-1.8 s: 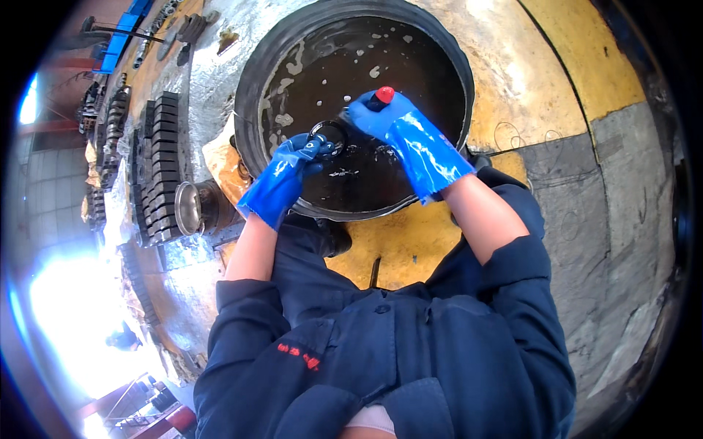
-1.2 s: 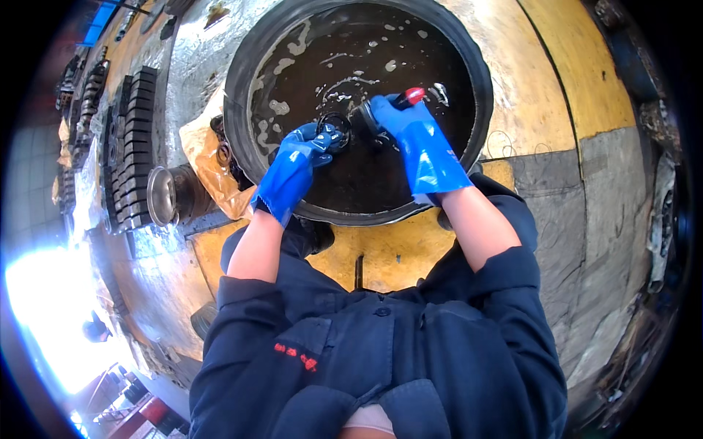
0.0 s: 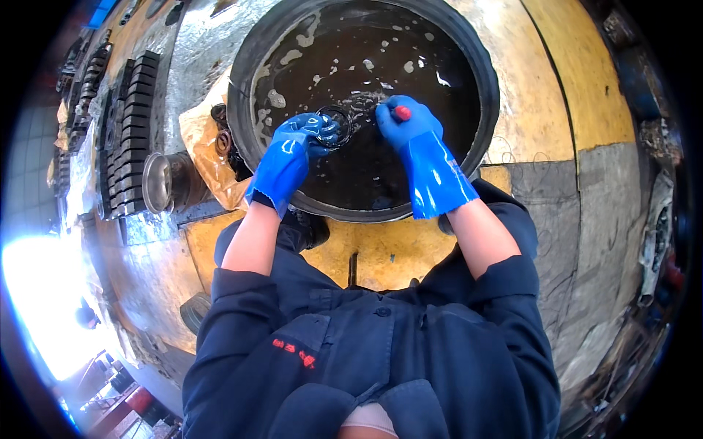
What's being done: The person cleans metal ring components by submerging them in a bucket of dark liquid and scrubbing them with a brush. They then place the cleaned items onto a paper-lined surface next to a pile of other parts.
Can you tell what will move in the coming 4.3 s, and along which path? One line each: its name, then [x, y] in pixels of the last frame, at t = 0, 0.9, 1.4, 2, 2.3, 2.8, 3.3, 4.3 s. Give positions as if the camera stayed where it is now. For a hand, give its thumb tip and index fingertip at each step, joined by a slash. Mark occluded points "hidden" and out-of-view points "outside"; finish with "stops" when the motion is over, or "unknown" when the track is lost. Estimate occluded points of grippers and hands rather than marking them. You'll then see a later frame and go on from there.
brush with red-tipped black handle: [390, 113] [379, 120] [365, 140] [342, 137] [356, 130] [378, 123] [339, 131] [381, 123]
black metal ring: [333, 126] [352, 118] [344, 142] [324, 127] [329, 120] [334, 113] [317, 123] [324, 105]
left hand: [315, 122]/[328, 120] [331, 110]/[345, 112] [337, 130]/[352, 134] [332, 127]/[342, 119] [331, 122]/[340, 115] [323, 110]/[327, 106] [323, 122]/[329, 118] [318, 109]/[320, 103]
right hand: [381, 110]/[384, 112] [364, 118]/[366, 126] [356, 143]/[355, 138] [340, 138]/[335, 128] [351, 124]/[349, 122] [367, 118]/[369, 124] [336, 132]/[330, 121] [371, 111]/[375, 120]

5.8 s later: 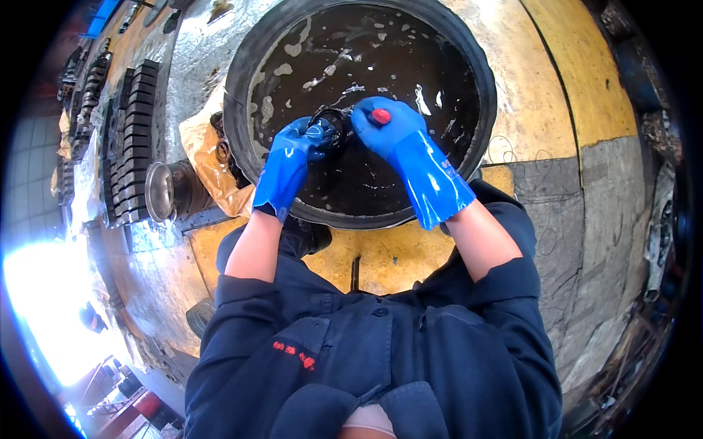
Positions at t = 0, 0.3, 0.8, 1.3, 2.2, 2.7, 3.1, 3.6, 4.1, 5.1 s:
brush with red-tipped black handle: [366, 117] [365, 115] [380, 126] [359, 124] [369, 117] [353, 129] [364, 130] [345, 144] [366, 132] [361, 141]
black metal ring: [330, 127] [328, 125] [321, 117] [323, 123] [328, 122] [332, 125] [336, 122] [324, 129] [334, 122] [346, 145]
left hand: [321, 125]/[327, 122] [325, 121]/[329, 120] [314, 116]/[318, 112] [316, 119]/[325, 119] [325, 120]/[329, 118] [332, 126]/[331, 119] [327, 123]/[328, 114] [326, 128]/[325, 124] [322, 122]/[323, 115] [340, 144]/[341, 129]
right hand: [354, 116]/[355, 113] [353, 110]/[356, 109] [377, 112]/[382, 124] [344, 125]/[352, 126] [360, 110]/[363, 118] [344, 128]/[348, 121] [361, 111]/[352, 120] [340, 139]/[345, 130] [356, 121]/[351, 129] [369, 147]/[372, 139]

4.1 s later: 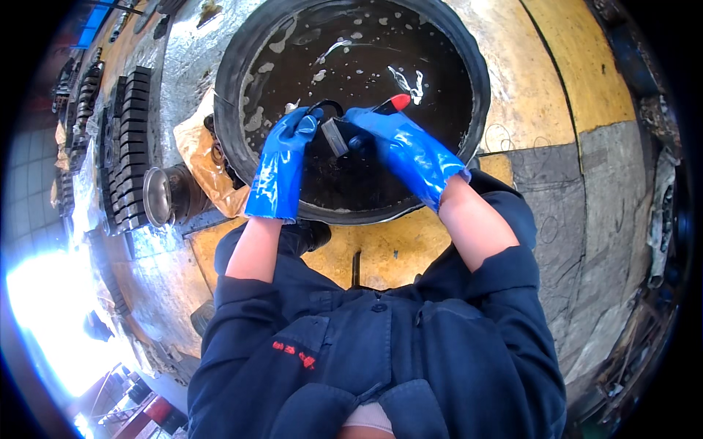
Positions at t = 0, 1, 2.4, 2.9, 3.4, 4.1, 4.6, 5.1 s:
brush with red-tipped black handle: [358, 125] [354, 135] [375, 106] [382, 97] [404, 101] [390, 122] [375, 126] [365, 106]
black metal ring: [325, 117] [339, 140] [315, 116] [317, 121] [308, 103] [324, 126] [321, 121] [318, 128]
left hand: [313, 117]/[315, 110] [333, 139]/[333, 124] [314, 120]/[310, 114] [321, 126]/[326, 106] [302, 102]/[317, 95] [316, 112]/[334, 126] [314, 121]/[323, 118] [322, 132]/[323, 120]
right hand: [347, 115]/[343, 123] [363, 140]/[366, 132] [360, 97]/[362, 107] [378, 85]/[370, 89] [403, 83]/[403, 89] [379, 123]/[382, 121] [373, 132]/[372, 125] [347, 103]/[350, 116]

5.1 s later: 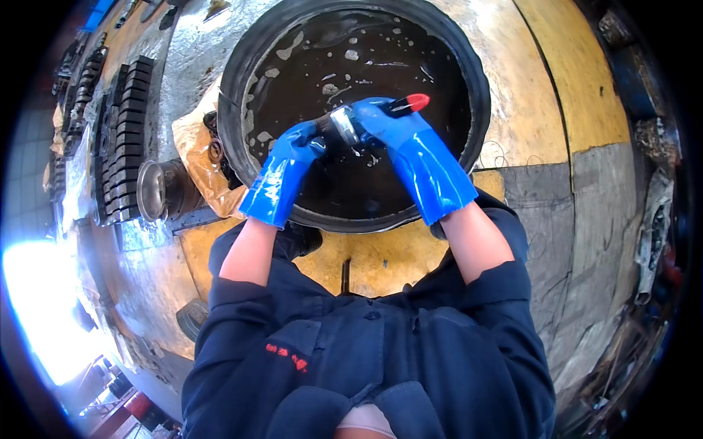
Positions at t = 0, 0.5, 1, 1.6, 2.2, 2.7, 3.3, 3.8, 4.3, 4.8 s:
brush with red-tipped black handle: [368, 119] [380, 117] [362, 127] [414, 171] [415, 159] [417, 167] [398, 171] [399, 170] [398, 173] [392, 174]
black metal ring: [320, 136] [315, 123] [316, 129] [330, 126] hidden hidden [331, 136] [212, 128] [203, 133] [203, 133]
left hand: [323, 141]/[324, 128] [306, 127]/[317, 121] [307, 131]/[320, 124] [332, 130]/[334, 118] [332, 148]/[335, 139] [335, 146]/[339, 134] [337, 139]/[336, 127] [216, 129]/[220, 122] [193, 138]/[193, 132] [201, 112]/[201, 102]
right hand: [350, 114]/[352, 127] [365, 102]/[363, 114] [347, 126]/[346, 121] [397, 170]/[398, 161] [402, 157]/[406, 153] [396, 161]/[398, 159] [384, 168]/[394, 166] [388, 167]/[396, 164] [387, 172]/[394, 168] [383, 171]/[391, 170]

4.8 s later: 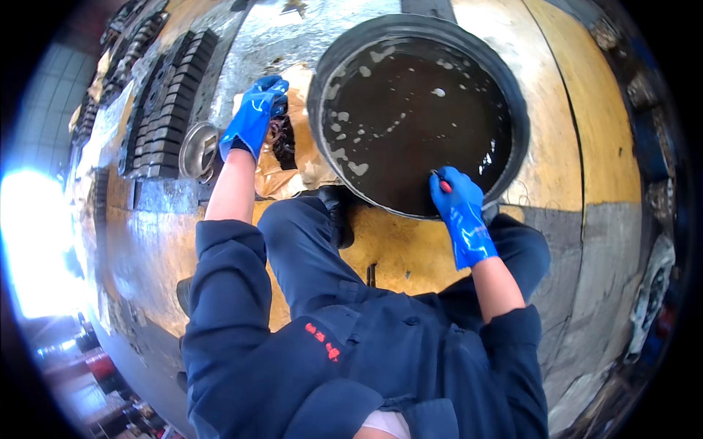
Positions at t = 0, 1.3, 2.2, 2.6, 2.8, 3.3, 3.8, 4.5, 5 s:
brush with red-tipped black handle: [440, 181] [461, 110] [438, 128] [417, 136] [430, 133] [417, 149] [412, 138] [407, 147] [426, 145]
left hand: [287, 85]/[283, 79] [379, 160]/[376, 148] [389, 132]/[387, 133] [392, 140]/[396, 134] [384, 139]/[390, 134] [383, 130]/[381, 126] [387, 133]/[385, 131] [390, 138]/[387, 132] [387, 133]/[385, 125]
right hand: [434, 177]/[440, 178] [457, 109]/[456, 117] [433, 123]/[428, 127] [412, 132]/[414, 134] [419, 126]/[418, 130] [416, 140]/[411, 148] [406, 132]/[406, 129] [403, 145]/[406, 140] [427, 135]/[417, 145]

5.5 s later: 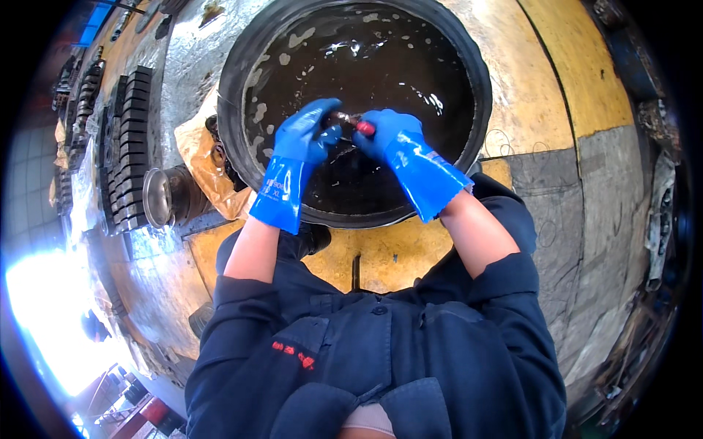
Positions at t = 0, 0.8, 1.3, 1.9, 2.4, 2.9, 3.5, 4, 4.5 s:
brush with red-tipped black handle: [364, 132] [350, 121] [365, 109] [368, 122] [361, 127] [348, 132] [362, 120] [371, 110] [376, 124]
copper-brown metal ring: [342, 122] [324, 119] [325, 121] [321, 120] [333, 122] [323, 119] [319, 125] [327, 120] [314, 109]
left hand: [331, 128]/[333, 106] [323, 122]/[329, 120] [322, 120]/[323, 115] [318, 116]/[318, 116] [324, 124]/[324, 117] [320, 118]/[322, 118] [315, 120]/[317, 121] [325, 120]/[323, 114] [307, 113]/[309, 107]
right hand: [358, 138]/[365, 134] [342, 121]/[342, 120] [351, 104]/[356, 107] [353, 121]/[359, 122] [355, 113]/[351, 127] [332, 130]/[340, 132] [355, 123]/[362, 119] [361, 102]/[363, 112] [364, 117]/[369, 126]

